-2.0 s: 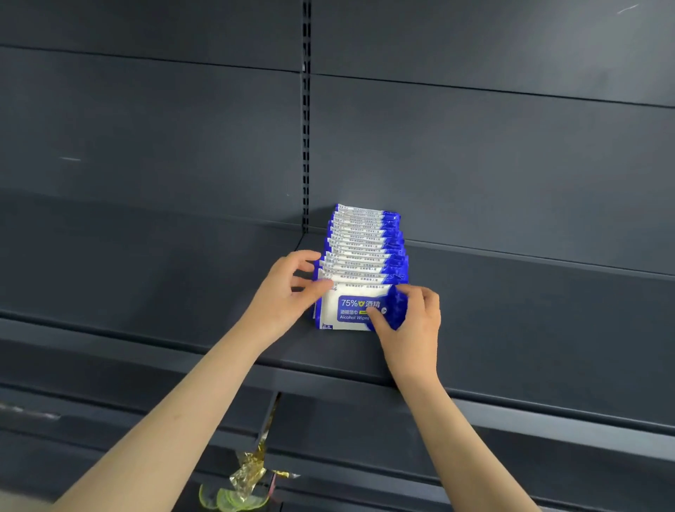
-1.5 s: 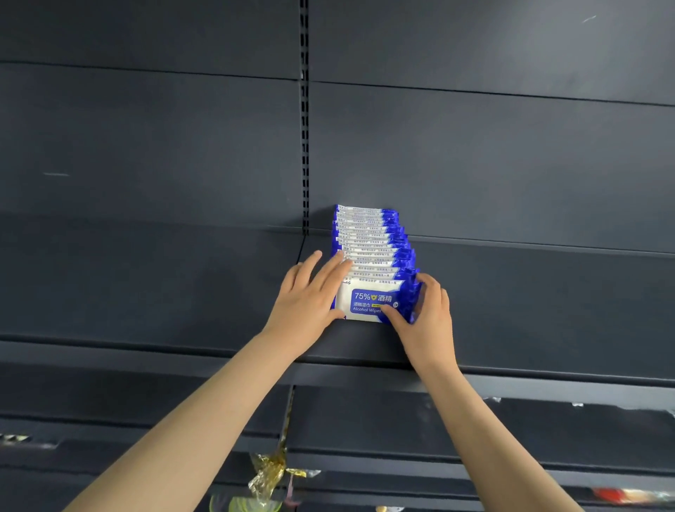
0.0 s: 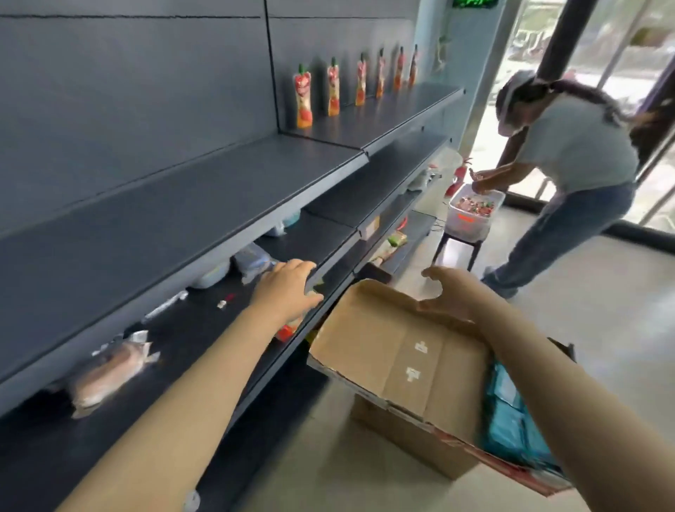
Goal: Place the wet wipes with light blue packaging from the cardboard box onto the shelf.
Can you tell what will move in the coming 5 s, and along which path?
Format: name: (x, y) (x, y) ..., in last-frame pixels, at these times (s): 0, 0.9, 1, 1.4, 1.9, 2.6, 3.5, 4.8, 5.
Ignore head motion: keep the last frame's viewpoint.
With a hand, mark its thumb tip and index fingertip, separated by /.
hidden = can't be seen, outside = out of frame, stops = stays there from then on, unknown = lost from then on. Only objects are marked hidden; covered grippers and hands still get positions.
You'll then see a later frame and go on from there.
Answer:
light blue wet wipes pack: hidden (509, 382) (509, 382) (509, 382) (512, 385) (501, 371) (332, 350) outside outside
light blue wet wipes pack: hidden (540, 394) (540, 394) (540, 394) (540, 395) (544, 381) (390, 288) (51, 206) (19, 204)
left hand: (325, 292)/(314, 261) (484, 339)/(478, 328) (493, 344)/(485, 334) (502, 365)/(487, 361) (509, 386)/(492, 384) (493, 376)/(493, 377) (307, 352)/(302, 349) outside outside
right hand: (414, 305)/(421, 272) (568, 381)/(583, 378) (571, 382)/(584, 379) (562, 379)/(568, 381) (541, 393)/(549, 397) (545, 381)/(552, 385) (397, 291)/(387, 286) (91, 206)/(96, 203) (66, 204)/(71, 201)

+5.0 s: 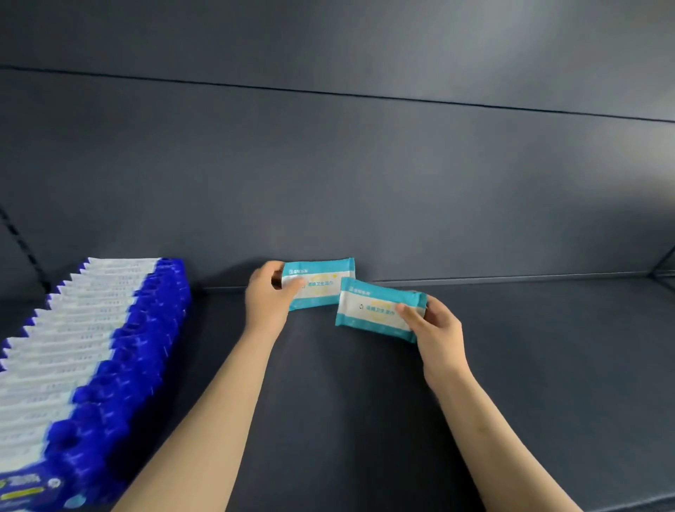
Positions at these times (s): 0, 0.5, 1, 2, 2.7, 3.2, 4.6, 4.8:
light blue wet wipes pack: (319, 283) (321, 258) (320, 258) hidden hidden hidden hidden hidden
light blue wet wipes pack: (380, 309) (320, 282) (320, 281) (318, 275) stops
left hand: (298, 278)/(292, 271) (275, 260)/(287, 270) (299, 279)/(284, 264) outside unknown
right hand: (400, 302)/(404, 298) (343, 271)/(356, 265) (342, 273)/(354, 268) outside unknown

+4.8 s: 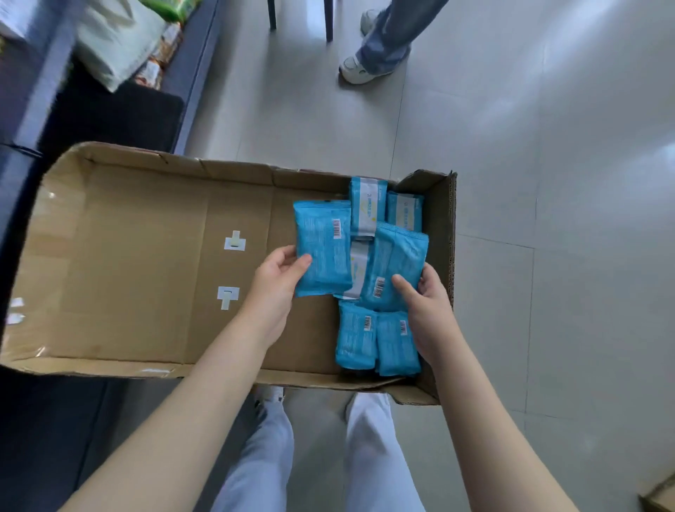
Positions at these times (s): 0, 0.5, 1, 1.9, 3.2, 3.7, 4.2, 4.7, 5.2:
light blue wet wipes pack: (323, 247) outside hidden hidden hidden hidden hidden hidden hidden
light blue wet wipes pack: (393, 267) (344, 279) hidden hidden hidden hidden hidden hidden hidden
right hand: (394, 277)/(396, 264) (299, 244)/(305, 219) unknown

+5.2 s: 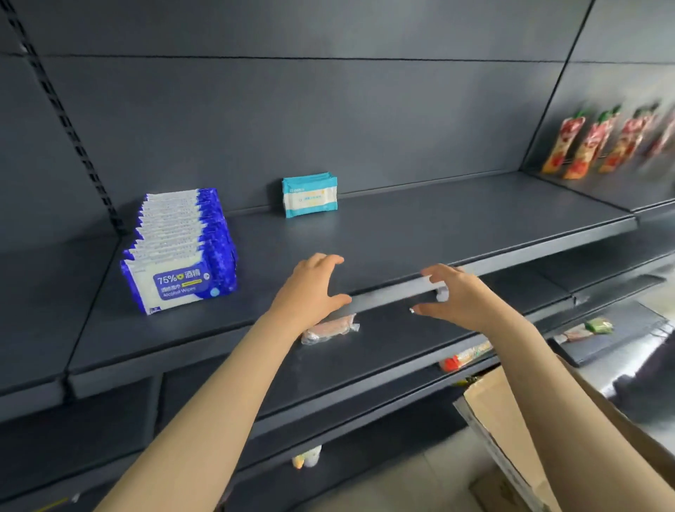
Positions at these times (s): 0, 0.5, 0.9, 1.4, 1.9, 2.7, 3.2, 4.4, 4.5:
left hand: (350, 295)/(340, 258) (572, 447)/(558, 390) outside outside outside outside outside outside outside
right hand: (413, 308)/(420, 272) (669, 504)/outside outside outside outside outside outside outside outside

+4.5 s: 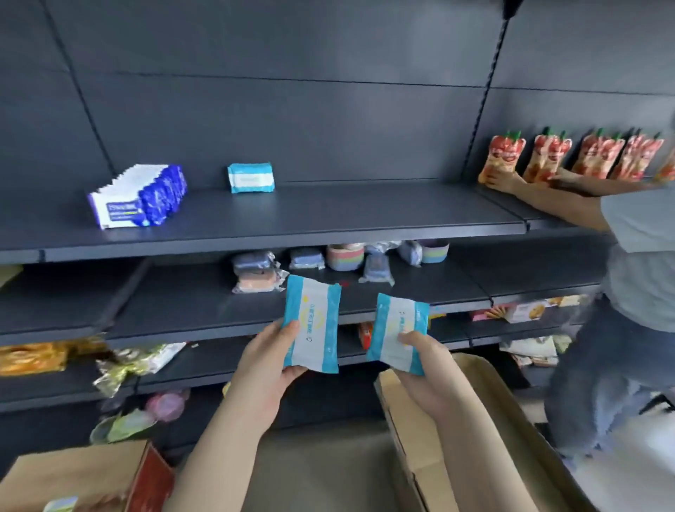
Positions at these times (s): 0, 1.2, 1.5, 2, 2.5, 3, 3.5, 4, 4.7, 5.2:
light blue wet wipes pack: (311, 324) (224, 194) (238, 186) (248, 185) stops
light blue wet wipes pack: (399, 334) (260, 183) (261, 179) (248, 170) (248, 169) (246, 168) hidden hidden hidden hidden
left hand: (298, 324)/(305, 317) (212, 193)/(210, 187) (227, 181)/(225, 178) (235, 180)/(226, 172) (235, 183)/(229, 172) (231, 183)/(218, 172) (200, 194)/(194, 178) (239, 291)/(244, 269) (458, 495)/(474, 457) outside
right hand: (396, 338)/(394, 326) (274, 177)/(270, 176) (270, 175)/(264, 172) (264, 184)/(266, 174) (266, 181)/(270, 172) (263, 183)/(270, 172) (247, 200)/(259, 181) (286, 313)/(309, 292) outside outside

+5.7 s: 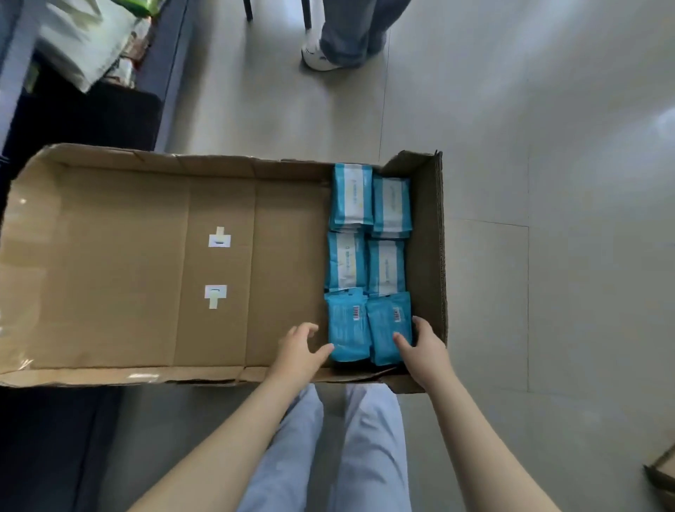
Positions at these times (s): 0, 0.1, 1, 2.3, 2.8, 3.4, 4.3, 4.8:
light blue wet wipes pack: (348, 326) (349, 324) (262, 322) hidden hidden hidden hidden hidden
light blue wet wipes pack: (390, 328) (390, 327) (392, 239) hidden hidden hidden hidden hidden
left hand: (332, 341)/(317, 325) (339, 333)/(322, 323) (223, 331)/(229, 310) unknown
right hand: (395, 331)/(412, 314) (392, 329)/(409, 314) (423, 238)/(409, 224) unknown

